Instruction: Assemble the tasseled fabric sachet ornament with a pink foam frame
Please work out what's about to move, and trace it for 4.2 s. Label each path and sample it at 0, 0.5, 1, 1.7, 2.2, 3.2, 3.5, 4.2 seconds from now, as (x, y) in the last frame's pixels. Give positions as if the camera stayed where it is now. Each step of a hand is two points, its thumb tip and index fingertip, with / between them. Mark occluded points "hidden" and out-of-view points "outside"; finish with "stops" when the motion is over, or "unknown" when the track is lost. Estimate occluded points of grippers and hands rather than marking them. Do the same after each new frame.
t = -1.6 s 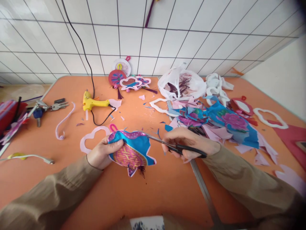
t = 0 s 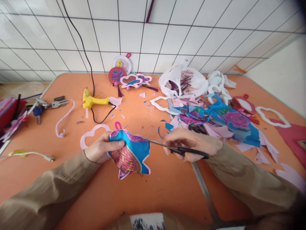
black-handled scissors: hidden (175, 151) (173, 151) (173, 151) (169, 150) (165, 150) (165, 149) (162, 130)
left hand: (126, 143)/(127, 145) (128, 143)/(129, 145) (127, 144)/(129, 145) (129, 144)/(131, 145) (133, 145)/(134, 147) (134, 144)/(136, 144) (133, 143)/(136, 144) (130, 141)/(130, 142)

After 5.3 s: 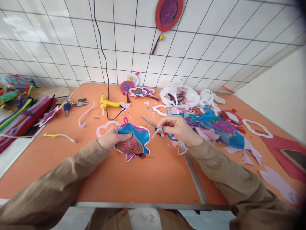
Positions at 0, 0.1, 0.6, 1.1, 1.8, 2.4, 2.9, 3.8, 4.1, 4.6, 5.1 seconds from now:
blue and pink tasseled fabric sachet: (132, 141) (131, 140) (136, 147) (134, 145) (133, 144) (134, 147) (136, 138) (128, 134) (136, 135) (136, 141) (139, 140)
pink cloud-shaped foam frame: (107, 129) (107, 129) (107, 129) (111, 134) (112, 137) (113, 140) (103, 133) stops
left hand: (135, 136)/(133, 136) (134, 135)/(133, 135) (138, 144)/(135, 142) (108, 122)/(108, 121) (107, 127)/(109, 127) (111, 128)/(110, 128) (126, 129)/(128, 120) (128, 130)/(125, 132) (138, 134)/(135, 133) (133, 129)/(131, 133) (130, 127)/(132, 133)
right hand: (157, 128)/(155, 129) (161, 124)/(155, 123) (140, 135)/(141, 136) unknown

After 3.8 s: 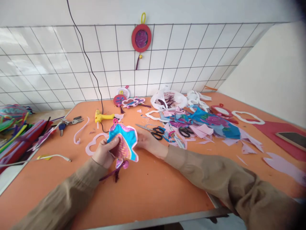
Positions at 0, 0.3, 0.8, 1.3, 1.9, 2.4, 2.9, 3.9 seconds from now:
blue and pink tasseled fabric sachet: (123, 142) (131, 141) (132, 148) (135, 147) (132, 143) (131, 146) (131, 148) (123, 150)
left hand: (122, 137)/(120, 141) (132, 140)/(130, 140) (126, 135)/(126, 141) (123, 134)/(127, 141) (130, 146)/(129, 148) (127, 144)/(124, 147) (129, 146)/(126, 151) (121, 143)/(121, 147)
right hand: (132, 144)/(130, 137) (142, 129)/(135, 133) (136, 137)/(142, 142) (138, 135)/(142, 139) (139, 135)/(142, 136) (138, 138)/(143, 140) (139, 136)/(143, 140) unknown

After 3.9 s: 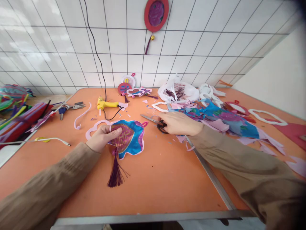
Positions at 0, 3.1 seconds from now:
blue and pink tasseled fabric sachet: (127, 138) (131, 146)
left hand: (125, 130)/(124, 135) (128, 137)/(124, 148)

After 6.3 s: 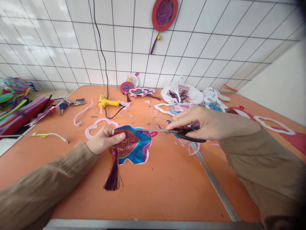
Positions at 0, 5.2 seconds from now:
left hand: (128, 136)/(123, 147) (130, 134)/(127, 142)

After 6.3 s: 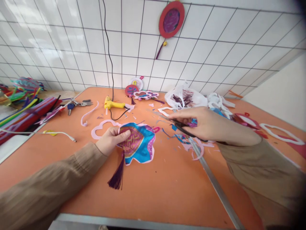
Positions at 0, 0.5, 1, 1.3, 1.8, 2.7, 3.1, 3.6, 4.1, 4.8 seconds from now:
blue and pink tasseled fabric sachet: (136, 142) (133, 130) (129, 132) (127, 126) (126, 126) (129, 130) (130, 132) stops
black-handled scissors: (179, 125) (147, 114) (146, 113) (145, 126) (145, 131) (146, 131) (145, 131) (145, 130) (145, 129) (147, 125)
left hand: (133, 134)/(132, 139) (129, 125)/(128, 130) (126, 121)/(126, 128) (123, 119)/(125, 125) (122, 118)/(121, 128) (121, 119)/(126, 127) (121, 121)/(123, 129) (122, 119)/(124, 128) (121, 120)/(125, 127) (121, 120)/(125, 126)
right hand: (175, 125)/(165, 121) (139, 117)/(140, 104) (138, 115)/(139, 109) (142, 128)/(136, 122) (150, 135)/(141, 128) (152, 133)/(143, 128) (151, 132)/(142, 127) (151, 131)/(141, 126) (150, 129)/(141, 126) (152, 124)/(143, 121)

